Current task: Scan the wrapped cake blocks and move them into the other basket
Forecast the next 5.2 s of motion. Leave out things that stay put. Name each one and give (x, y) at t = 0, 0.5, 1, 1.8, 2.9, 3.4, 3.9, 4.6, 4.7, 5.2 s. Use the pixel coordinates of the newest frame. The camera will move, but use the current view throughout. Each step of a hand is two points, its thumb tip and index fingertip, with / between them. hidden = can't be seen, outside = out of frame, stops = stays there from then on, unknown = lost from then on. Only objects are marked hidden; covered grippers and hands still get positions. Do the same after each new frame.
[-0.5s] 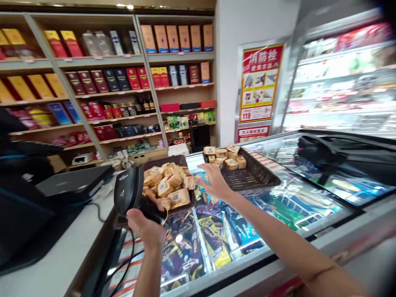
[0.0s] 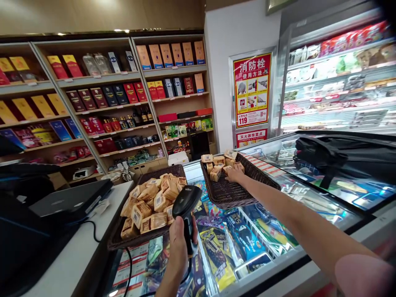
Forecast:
black handheld barcode scanner: (186, 204) (187, 203) (198, 206) (128, 210) (154, 201) (162, 200) (180, 201) (204, 211) (202, 211) (109, 218)
wrapped cake block: (227, 171) (217, 176) (220, 193) (177, 196) hidden hidden hidden hidden hidden hidden
wrapped cake block: (216, 173) (216, 173) (216, 173) (216, 173) (218, 170) (229, 175) (229, 178) (223, 194) (222, 196) (183, 173)
left hand: (179, 215)/(195, 214) (180, 211)/(195, 218) (190, 215)/(201, 228) (127, 227)/(149, 223) (150, 213)/(167, 214) (157, 212)/(171, 216) (175, 212)/(187, 222) (199, 223)/(201, 237) (196, 222)/(199, 233) (105, 230)/(132, 221)
right hand: (220, 174)/(225, 171) (221, 185)/(219, 170) (222, 199)/(225, 184) (180, 203)/(182, 188) (213, 180)/(213, 173) (219, 181)/(225, 177) (223, 187)/(231, 169) (223, 209)/(219, 179) (222, 210)/(219, 179) (177, 186)/(186, 166)

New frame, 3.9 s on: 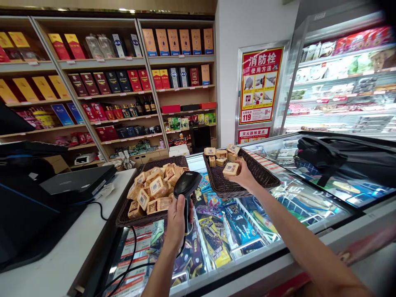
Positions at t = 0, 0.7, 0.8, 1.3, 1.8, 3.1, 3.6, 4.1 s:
black handheld barcode scanner: (187, 186) (209, 196) (207, 195) (123, 195) (77, 216) (186, 175) (186, 180) (187, 181)
wrapped cake block: (231, 170) (226, 183) (225, 184) (190, 161) (129, 208) stops
wrapped cake block: (241, 164) (241, 164) (241, 164) (241, 164) (241, 164) (235, 163) (229, 164) hidden
left hand: (183, 194)/(192, 205) (205, 205)/(204, 218) (202, 203)/(203, 215) (121, 204)/(142, 200) (60, 229)/(96, 222) (182, 178)/(191, 187) (181, 183)/(193, 191) (182, 185)/(193, 192)
right hand: (225, 177)/(234, 161) (226, 196)/(223, 169) (225, 197)/(223, 170) (183, 173)/(191, 155) (134, 219)/(129, 202) (235, 166)/(238, 163) (231, 166)/(235, 162) unknown

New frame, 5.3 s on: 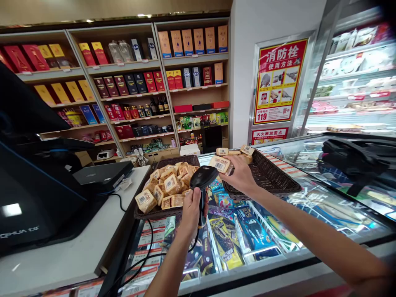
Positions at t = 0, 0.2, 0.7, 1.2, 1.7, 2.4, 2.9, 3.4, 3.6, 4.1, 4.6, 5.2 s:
black handheld barcode scanner: (203, 180) (174, 177) (175, 176) (178, 176) (190, 176) (185, 177) (177, 177) (180, 177) (184, 177) (194, 178) (187, 178) (177, 177)
wrapped cake block: (220, 164) (206, 157) (196, 162) hidden hidden hidden hidden hidden hidden hidden hidden hidden
wrapped cake block: (222, 152) (222, 152) (222, 152) (220, 151) (215, 154) (210, 159) (192, 162) hidden hidden hidden hidden hidden
wrapped cake block: (224, 161) (224, 161) (224, 161) (224, 161) (224, 161) (224, 161) (224, 161) (207, 160) (212, 159) (215, 162) (211, 160) (191, 162)
left hand: (197, 187)/(205, 198) (172, 184)/(186, 190) (172, 182)/(186, 188) (174, 181)/(186, 185) (185, 181)/(194, 188) (183, 184)/(193, 194) (174, 183)/(187, 189) (177, 182)/(189, 188) (181, 183)/(193, 195) (190, 184)/(198, 195) (184, 185)/(195, 194) (174, 183)/(188, 190)
right hand: (220, 171)/(222, 159) (204, 163)/(209, 155) (199, 156)/(201, 159) (223, 156)/(223, 150) (218, 160)/(216, 150) (210, 167)/(211, 156) (197, 166)/(199, 163) (204, 159)/(206, 157) (211, 149)/(205, 156) (211, 152)/(209, 155) (208, 156)/(207, 155) (194, 161)/(193, 159)

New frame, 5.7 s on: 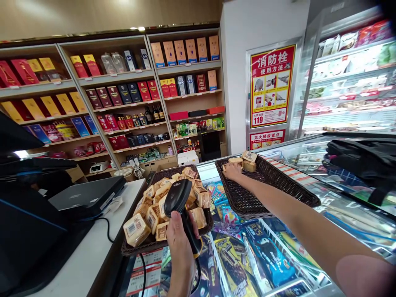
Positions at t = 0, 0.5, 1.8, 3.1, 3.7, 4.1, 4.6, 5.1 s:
black handheld barcode scanner: (178, 200) (182, 199) (215, 207) (152, 202) (155, 198) (167, 199) (171, 200) (180, 201)
wrapped cake block: (227, 167) (233, 165) (249, 185) (170, 181) hidden hidden hidden hidden
wrapped cake block: (238, 172) (238, 172) (238, 172) (238, 172) (238, 172) (237, 169) (234, 167) (227, 188)
left hand: (174, 211)/(190, 214) (178, 210)/(193, 221) (209, 220)/(216, 225) (146, 215)/(166, 211) (150, 213)/(169, 211) (164, 209)/(180, 213) (167, 210)/(185, 213) (178, 212)/(191, 224)
right hand: (224, 172)/(225, 167) (235, 162)/(231, 161) (234, 193)/(240, 174) (176, 174)/(175, 176) (203, 164)/(202, 166) (230, 177)/(231, 173) (233, 181)/(232, 174) (230, 192)/(233, 182)

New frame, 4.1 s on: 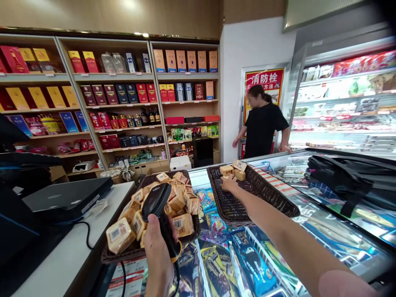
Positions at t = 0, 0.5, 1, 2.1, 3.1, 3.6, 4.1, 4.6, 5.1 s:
black handheld barcode scanner: (157, 204) (161, 205) (170, 207) (196, 210) (205, 216) (158, 206) (143, 211) (180, 207) (196, 254)
wrapped cake block: (228, 177) (225, 176) (216, 196) (231, 197) (226, 206) (195, 181) (161, 182) hidden hidden
wrapped cake block: (239, 166) (239, 166) (239, 166) (239, 166) (239, 166) (239, 166) (239, 166) (242, 176) (245, 189)
left hand: (153, 214)/(169, 219) (156, 215)/(174, 220) (167, 218)/(179, 231) (191, 218)/(197, 232) (203, 225)/(202, 241) (153, 216)/(170, 221) (133, 221)/(157, 227) (175, 216)/(186, 225) (184, 270)/(198, 286)
right hand: (220, 185)/(222, 181) (223, 189)/(222, 182) (219, 200)/(223, 190) (231, 201)/(239, 196) (226, 208)/(227, 198) (198, 191)/(203, 176) (164, 181)/(173, 179) unknown

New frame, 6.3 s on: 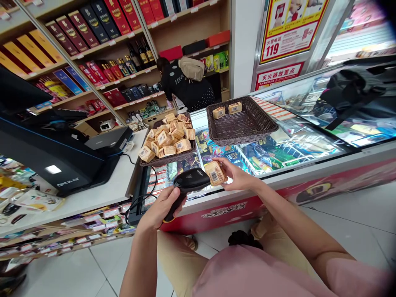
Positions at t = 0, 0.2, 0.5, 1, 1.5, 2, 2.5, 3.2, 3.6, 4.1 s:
black handheld barcode scanner: (191, 181) (178, 160) (170, 154) (156, 155) (152, 155) (168, 156) (171, 165) (167, 172) (172, 170) (170, 171)
wrapped cake block: (215, 172) (201, 153) (189, 142) (171, 119) (174, 114) hidden hidden hidden hidden hidden
wrapped cake block: (218, 112) (218, 112) (218, 112) (218, 112) (218, 112) (216, 112) (217, 126) (218, 165) (220, 171) (214, 169)
left hand: (180, 185)/(182, 200) (168, 165)/(171, 181) (163, 156)/(164, 173) (146, 158)/(159, 170) (142, 157)/(156, 170) (158, 158)/(170, 170) (162, 168)/(169, 183) (158, 176)/(168, 186) (162, 175)/(172, 186) (157, 176)/(170, 186)
right hand: (221, 186)/(211, 160) (209, 166)/(196, 141) (200, 153)/(183, 129) (173, 131)/(174, 113) (178, 121)/(173, 114) (208, 115)/(212, 111) unknown

